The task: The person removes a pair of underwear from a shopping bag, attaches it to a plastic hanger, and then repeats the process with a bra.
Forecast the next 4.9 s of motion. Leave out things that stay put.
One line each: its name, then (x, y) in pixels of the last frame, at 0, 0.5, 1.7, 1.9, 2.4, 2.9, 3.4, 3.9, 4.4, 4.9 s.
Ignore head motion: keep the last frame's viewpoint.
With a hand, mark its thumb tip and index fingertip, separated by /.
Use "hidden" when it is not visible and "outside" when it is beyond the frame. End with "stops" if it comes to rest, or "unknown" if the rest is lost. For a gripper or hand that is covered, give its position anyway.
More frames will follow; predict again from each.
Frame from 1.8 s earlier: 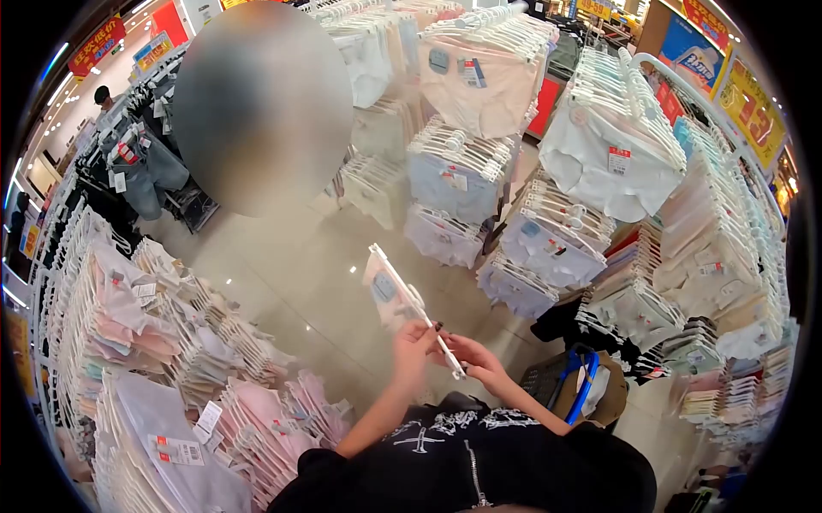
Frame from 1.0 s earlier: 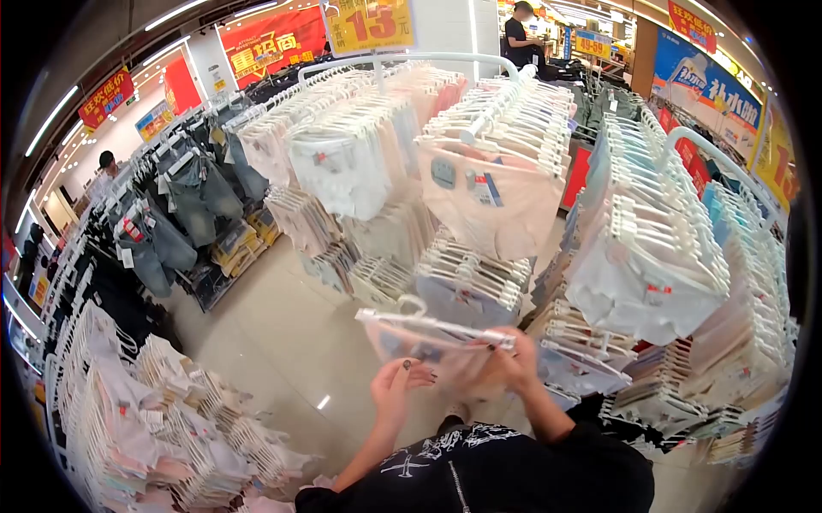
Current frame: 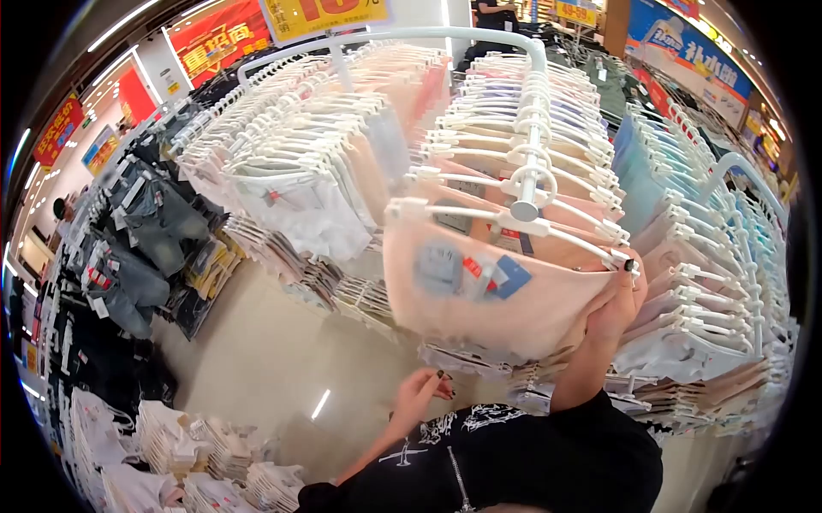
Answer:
peach underwear on hanger: (503, 285) (527, 268) stops
left hand: (437, 376)/(446, 377) (357, 328)/(367, 331) (226, 443)/(228, 452) (254, 448)/(261, 461) (299, 455)/(310, 464) (441, 487)/(457, 483) (483, 464)/(496, 454) outside outside outside
right hand: (627, 263)/(610, 250) (497, 343)/(521, 331) (224, 383)/(223, 392) (230, 379)/(227, 381) (282, 406)/(285, 406) (366, 497)/(373, 495) outside outside outside outside

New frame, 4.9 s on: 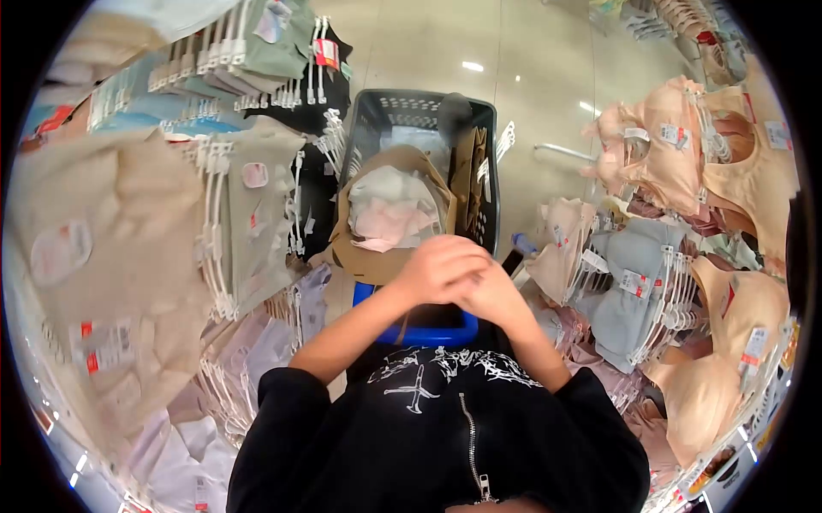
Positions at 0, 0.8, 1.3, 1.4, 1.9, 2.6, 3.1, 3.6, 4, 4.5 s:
pale pink underwear: (389, 224) (394, 221) (401, 221) (396, 221) (428, 233) (385, 481) (393, 486) (411, 499) (409, 487) (401, 488)
white plastic clip hanger: hidden hidden (504, 161) (508, 162) (553, 171) (335, 463) outside outside (347, 503) outside
left hand: (475, 278)/(482, 262) (391, 213)/(387, 216) (420, 235)/(412, 235) (395, 227)/(387, 231) (435, 267)/(430, 271) (383, 497)/(388, 496) (386, 512)/(392, 512) outside (394, 509)/(397, 504) outside
right hand: (451, 291)/(449, 282) (512, 189)/(514, 189) (499, 167)/(500, 168) (505, 166)/(506, 166) (562, 163)/(566, 160) (337, 471)/(329, 457) outside outside (369, 508)/(355, 502) (420, 495)/(382, 500)

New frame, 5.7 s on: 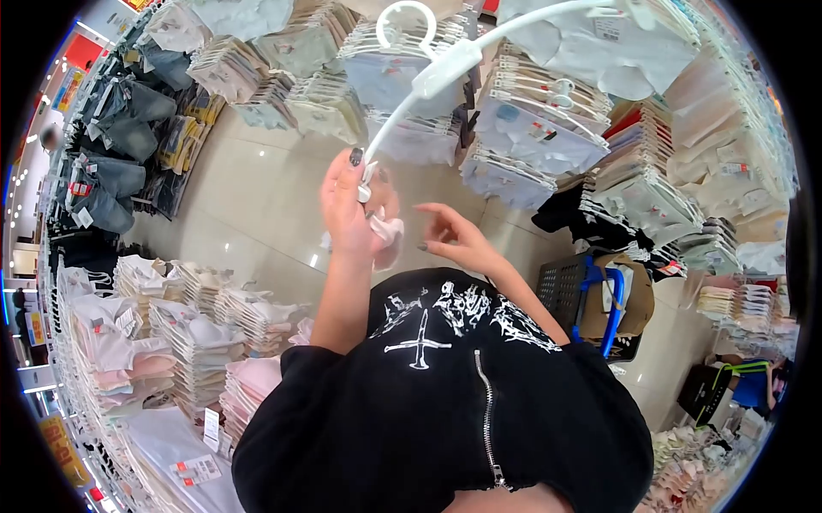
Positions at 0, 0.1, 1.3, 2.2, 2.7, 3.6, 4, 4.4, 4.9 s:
pale pink underwear: (384, 231) (373, 233) (349, 218) (417, 245) (468, 211) (501, 241) (418, 216) (387, 205) (326, 161)
white plastic clip hanger: (447, 69) (429, 68) (249, 121) (432, 223) (491, 281) (500, 214) (426, 176) (400, 150) (351, 94)
left hand: (347, 158)/(368, 170) (336, 166)/(355, 172) (238, 195)/(256, 202) (377, 210)/(398, 212) (429, 197)/(453, 192) (438, 230)/(446, 217) (370, 216)/(376, 204) (352, 205)/(360, 192) (315, 156)/(326, 158)
right hand: (428, 250)/(421, 209) (413, 245)/(408, 203) (425, 207)/(421, 208) (455, 246)/(429, 215) (516, 215)/(469, 166) (546, 258)/(528, 222) (464, 212)/(461, 202) (419, 197)/(415, 188) (348, 181)/(332, 148)

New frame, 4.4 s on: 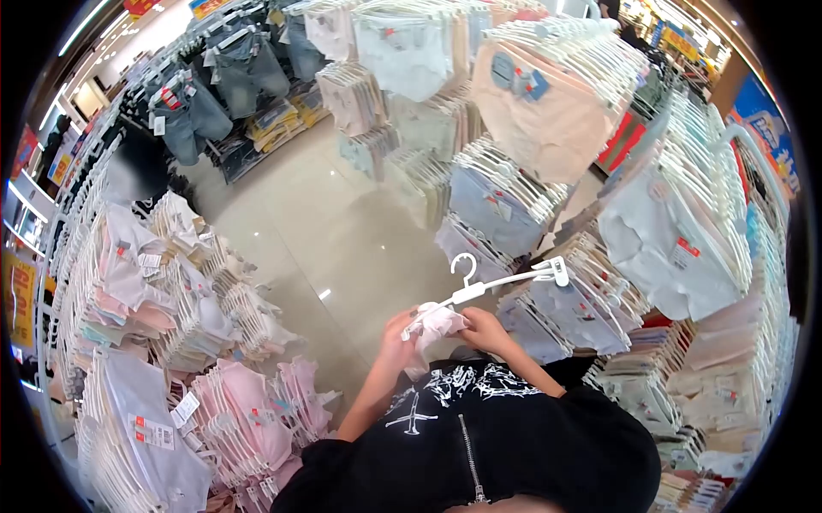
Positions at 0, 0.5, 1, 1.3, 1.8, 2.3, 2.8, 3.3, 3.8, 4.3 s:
pale pink underwear: (434, 327) (407, 270) (400, 232) (367, 243) (276, 228) (262, 200) (277, 132) (279, 109) (250, 98) (255, 88)
white plastic clip hanger: (469, 292) (456, 225) (430, 191) (370, 193) (253, 191) (239, 164) (247, 107) (247, 107) (234, 90) (248, 83)
left hand: (409, 316)/(419, 307) (401, 261)/(409, 269) (387, 227)/(396, 229) (340, 237)/(349, 239) (242, 230)/(249, 230) (231, 199)/(237, 196) (239, 129)/(243, 129) (246, 123)/(250, 123) (223, 105)/(225, 106) (234, 95)/(235, 96)
right hand: (461, 331)/(462, 322) (416, 298)/(416, 258) (406, 238)/(399, 223) (368, 229)/(363, 230) (268, 218)/(269, 220) (255, 182)/(257, 193) (279, 122)/(274, 132) (284, 96)/(284, 100) (255, 87)/(256, 91) (253, 83)/(254, 87)

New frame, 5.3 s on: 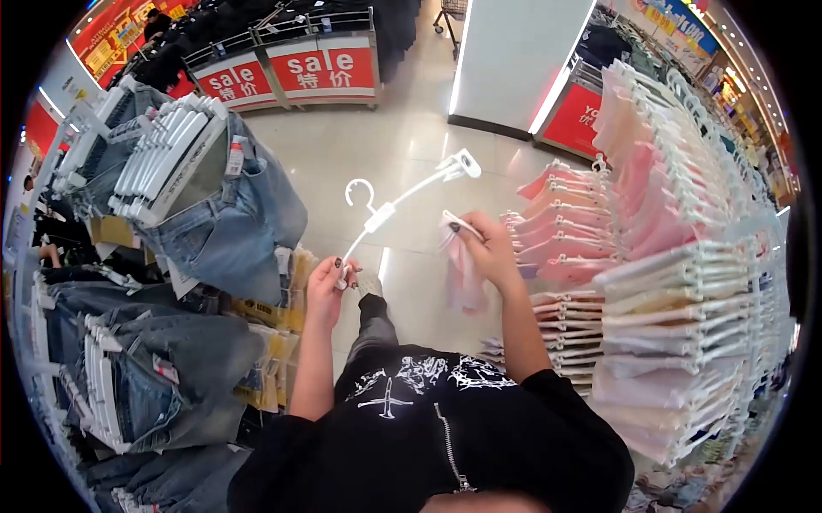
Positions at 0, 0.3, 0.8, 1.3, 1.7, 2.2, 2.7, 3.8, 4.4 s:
pale pink underwear: (461, 265) (437, 133) (441, 101) (497, 92) (532, 104) (557, 124) (574, 78) (652, 127) (679, 151)
white plastic clip hanger: (380, 217) (346, 135) (371, 92) (447, 72) (510, 75) (546, 95) (564, 77) (645, 114) (677, 137)
left hand: (338, 263)/(349, 268) (305, 166)/(314, 172) (334, 111)/(340, 117) (412, 72)/(415, 78) (478, 64)/(478, 70) (526, 73)/(523, 78) (541, 74)/(541, 78) (657, 126)/(657, 130) (690, 151)/(691, 155)
right hand: (457, 229)/(457, 225) (460, 98)/(460, 101) (447, 77)/(441, 75) (513, 81)/(510, 83) (546, 96)/(543, 100) (581, 129)/(575, 127) (586, 77)/(582, 82) (658, 126)/(654, 131) (687, 154)/(685, 157)

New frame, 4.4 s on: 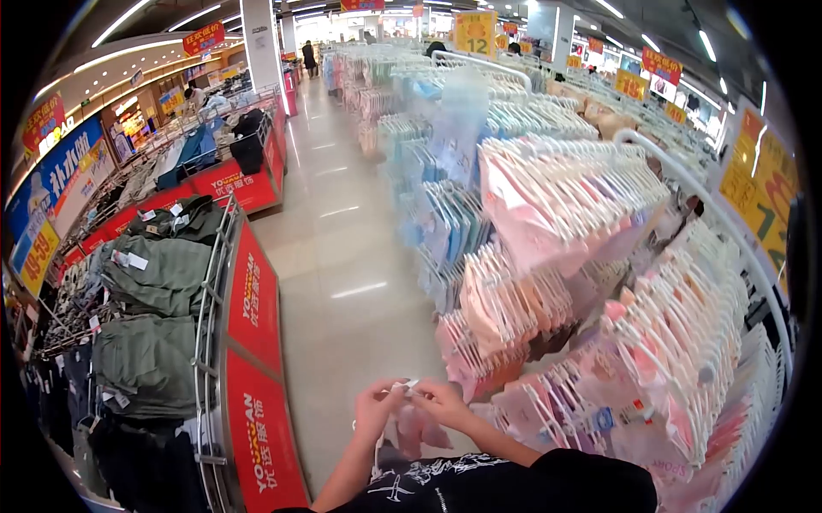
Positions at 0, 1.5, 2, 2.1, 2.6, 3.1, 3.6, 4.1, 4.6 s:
pale pink underwear: (419, 423) (352, 168) (344, 146) (340, 142) (323, 135) (337, 119) (346, 112) (350, 105) (368, 99)
white plastic clip hanger: (379, 430) (339, 175) (332, 140) (326, 141) (310, 136) (323, 122) (335, 113) (339, 107) (365, 98)
left hand: (399, 389)/(403, 381) (339, 158)/(340, 159) (336, 132)/(338, 133) (331, 133)/(333, 134) (320, 128)/(322, 130) (336, 117)/(336, 118) (346, 109)/(346, 111) (349, 102)/(350, 103) (366, 98)/(370, 98)
right hand: (413, 398)/(412, 395) (355, 160)/(353, 162) (348, 139)/(348, 138) (343, 138)/(343, 137) (327, 131)/(327, 131) (340, 115)/(340, 117) (350, 109)/(350, 110) (352, 104)/(352, 106) (373, 98)/(373, 99)

